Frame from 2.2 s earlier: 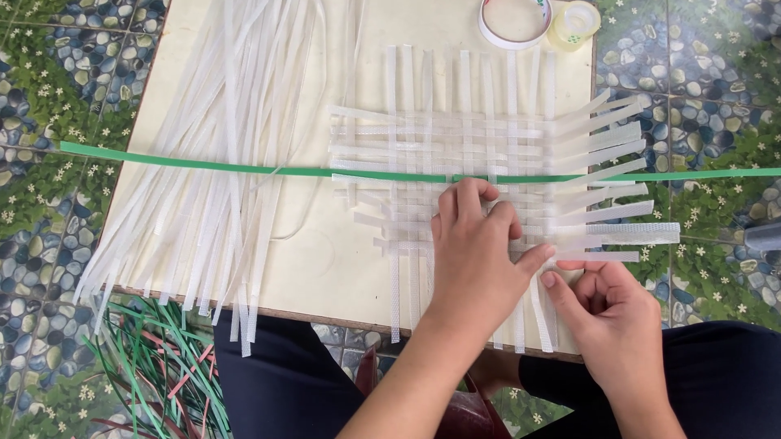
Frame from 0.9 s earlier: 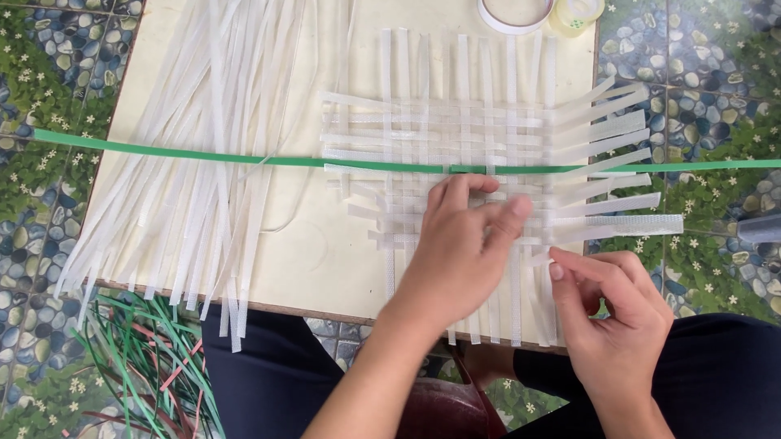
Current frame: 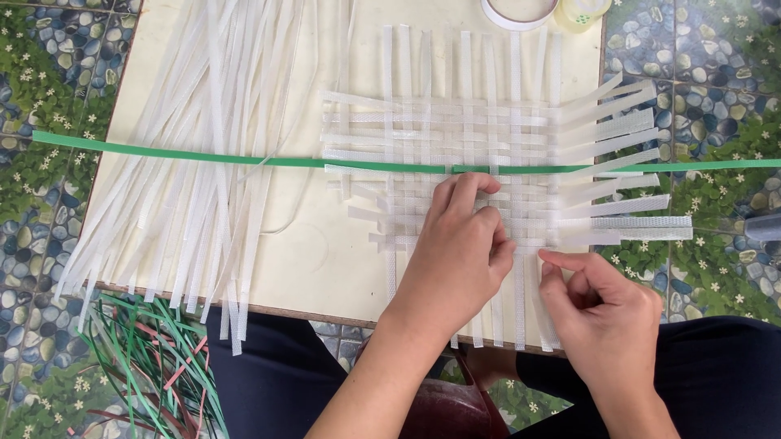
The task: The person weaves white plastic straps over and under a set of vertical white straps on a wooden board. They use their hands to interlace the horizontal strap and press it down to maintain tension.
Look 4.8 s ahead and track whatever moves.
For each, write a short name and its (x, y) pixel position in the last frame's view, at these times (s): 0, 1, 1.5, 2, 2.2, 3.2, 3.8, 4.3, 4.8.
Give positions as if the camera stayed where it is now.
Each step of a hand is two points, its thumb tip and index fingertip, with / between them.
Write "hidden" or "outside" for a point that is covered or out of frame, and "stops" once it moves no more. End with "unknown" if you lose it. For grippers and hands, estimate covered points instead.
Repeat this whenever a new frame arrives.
white plastic strap: (539, 251) (553, 252) (560, 254) (557, 252) (563, 252) (566, 250) stops
left hand: (506, 241)/(494, 252) (557, 252)/(520, 256) (551, 251)/(521, 243) (555, 254)/(517, 228) (559, 253)/(517, 225) (527, 245)/(516, 253) (538, 263)/(514, 258) (541, 265)/(518, 255) (541, 265)/(521, 219)
right hand: (552, 270)/(542, 266) (554, 269)/(569, 263) (550, 269)/(560, 273) (564, 262)/(565, 264) (568, 258)/(576, 279) (556, 271)/(562, 269) (559, 265)/(589, 306) (556, 266)/(579, 303) (558, 265)/(585, 300)

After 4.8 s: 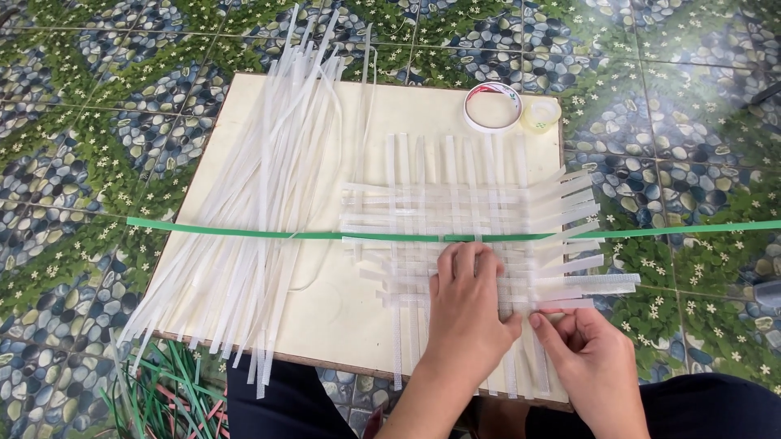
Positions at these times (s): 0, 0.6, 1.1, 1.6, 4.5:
left hand: (520, 318)/(498, 278) (522, 325)/(503, 231) (522, 322)/(506, 233) (526, 335)/(505, 234) (397, 419)/(427, 438)
right hand: (537, 320)/(563, 352) (537, 320)/(559, 352) (536, 319)/(559, 351) (534, 323)/(562, 354) (541, 324)/(565, 333)

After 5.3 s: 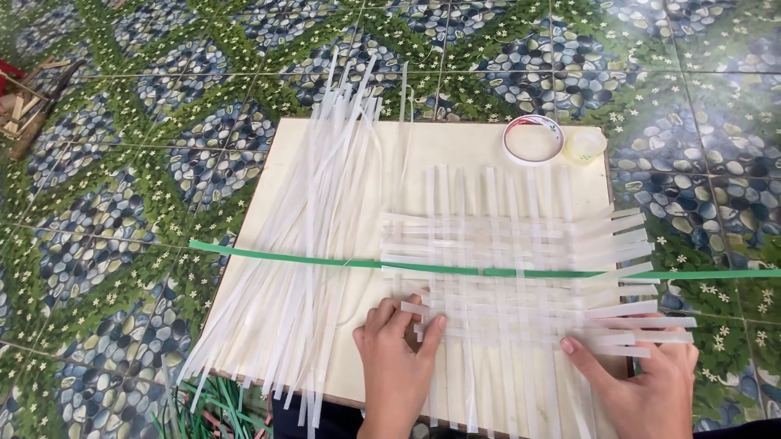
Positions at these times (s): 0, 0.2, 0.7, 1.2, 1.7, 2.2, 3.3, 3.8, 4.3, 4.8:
left hand: (442, 319)/(430, 311) (441, 316)/(431, 303) (447, 378)/(445, 371) (520, 355)/(512, 313) (523, 353)/(521, 307) (515, 350)/(516, 308) (503, 341)/(510, 305) (510, 341)/(518, 307) (510, 342)/(517, 307) (534, 356)/(525, 312)
right hand: (567, 350)/(605, 348) (570, 346)/(581, 332) (588, 347)/(612, 311) (511, 228)/(510, 205) (427, 197)/(455, 212) (430, 197)/(458, 209) (489, 226)/(500, 220) (488, 225)/(496, 222) (488, 225)/(496, 222) (625, 379)/(622, 385)

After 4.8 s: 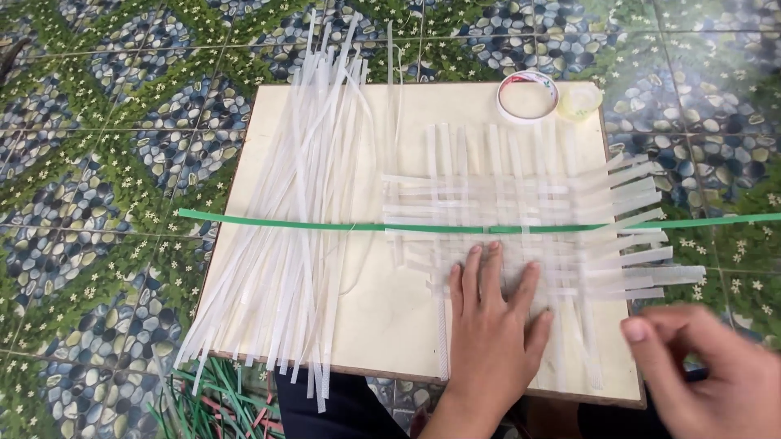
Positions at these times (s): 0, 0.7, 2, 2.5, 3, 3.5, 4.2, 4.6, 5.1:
left hand: (545, 308)/(534, 267) (556, 324)/(533, 249) (532, 316)/(541, 213) (496, 294)/(540, 213) (493, 288)/(541, 211) (491, 284)/(540, 211) (551, 308)/(536, 212) stops
right hand: (638, 321)/(633, 328) (565, 351)/(571, 333) (558, 355)/(553, 324) (559, 359)/(555, 328) (558, 359)/(553, 327) (561, 362)/(553, 324) (571, 354)/(576, 336) (570, 351)/(570, 326) (569, 349)/(587, 365)

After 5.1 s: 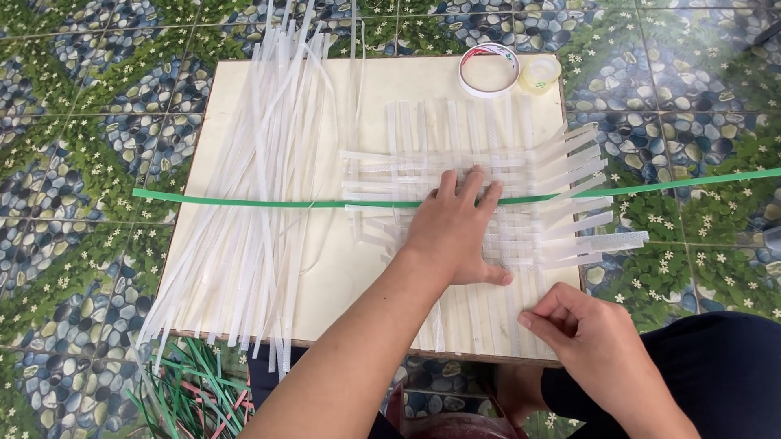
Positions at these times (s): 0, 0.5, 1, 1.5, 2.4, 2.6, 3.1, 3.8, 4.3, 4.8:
left hand: (508, 283)/(496, 185) (508, 283)/(495, 185) (508, 283)/(495, 183) (507, 282)/(494, 184) (509, 278)/(495, 183) (506, 278)/(497, 184) (508, 273)/(495, 200) (516, 278)/(500, 197) (516, 278)/(500, 197) (518, 292)/(509, 192)
right hand: (523, 320)/(540, 334) (527, 321)/(550, 335) (546, 319)/(561, 328) (545, 326)/(565, 332) (551, 308)/(575, 329) (555, 295)/(576, 325) (530, 309)/(566, 318) (533, 315)/(569, 315) (530, 314)/(568, 315) (532, 314)/(573, 319)

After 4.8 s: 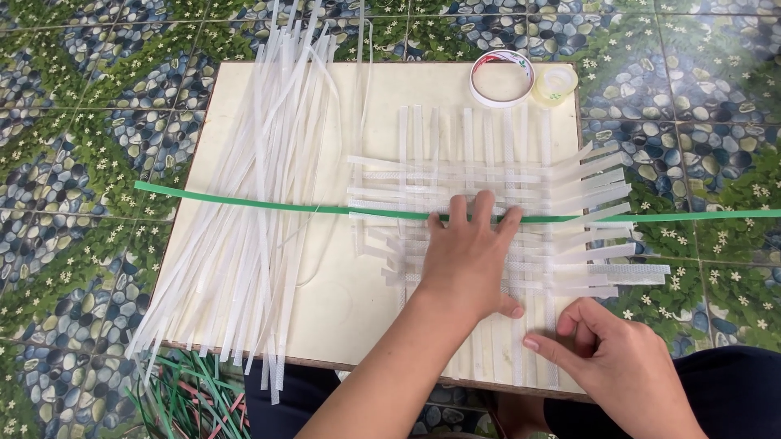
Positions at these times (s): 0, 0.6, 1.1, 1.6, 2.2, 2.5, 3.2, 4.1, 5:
left hand: (519, 317)/(513, 212) (515, 312)/(521, 216) (515, 314)/(523, 217) (519, 315)/(524, 217) (504, 315)/(509, 214) (499, 316)/(509, 215) (464, 370)/(457, 337) (446, 364)/(451, 324) (440, 330)/(429, 295)
right hand: (533, 341)/(577, 350) (534, 342)/(573, 348) (534, 342)/(574, 348) (543, 338)/(576, 355) (545, 319)/(567, 344) (547, 318)/(567, 344) (555, 316)/(567, 341) (477, 321)/(468, 278) (431, 176)/(454, 203)

